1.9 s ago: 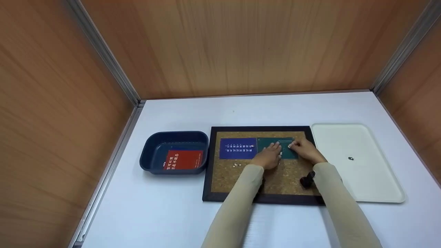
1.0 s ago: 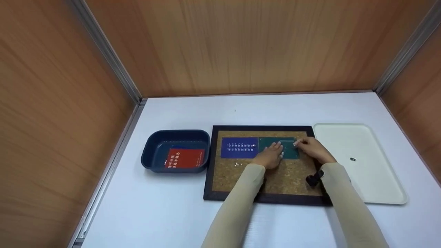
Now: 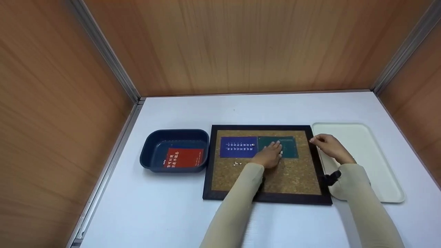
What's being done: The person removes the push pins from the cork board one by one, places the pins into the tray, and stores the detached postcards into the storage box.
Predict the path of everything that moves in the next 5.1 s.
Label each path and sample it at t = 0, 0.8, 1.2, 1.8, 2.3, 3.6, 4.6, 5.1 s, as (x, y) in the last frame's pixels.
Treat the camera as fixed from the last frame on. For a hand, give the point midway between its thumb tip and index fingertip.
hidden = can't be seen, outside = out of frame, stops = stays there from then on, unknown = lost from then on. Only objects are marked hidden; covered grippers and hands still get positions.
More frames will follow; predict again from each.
metal push pin: (310, 141) (329, 145) (335, 148) (339, 152) (340, 154) (337, 157) stops
right hand: (308, 141) (326, 144) (333, 148) (338, 151) (339, 153) (340, 152) (332, 140) (322, 138)

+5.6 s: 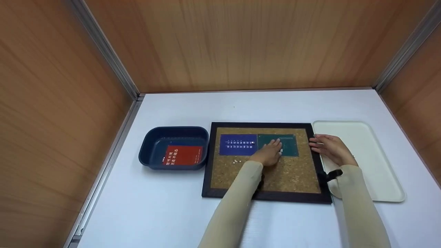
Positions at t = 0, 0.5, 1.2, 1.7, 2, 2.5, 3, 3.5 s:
right hand: (312, 136) (303, 135) (299, 136) (298, 136) (298, 136) (294, 138) (292, 143) (292, 144)

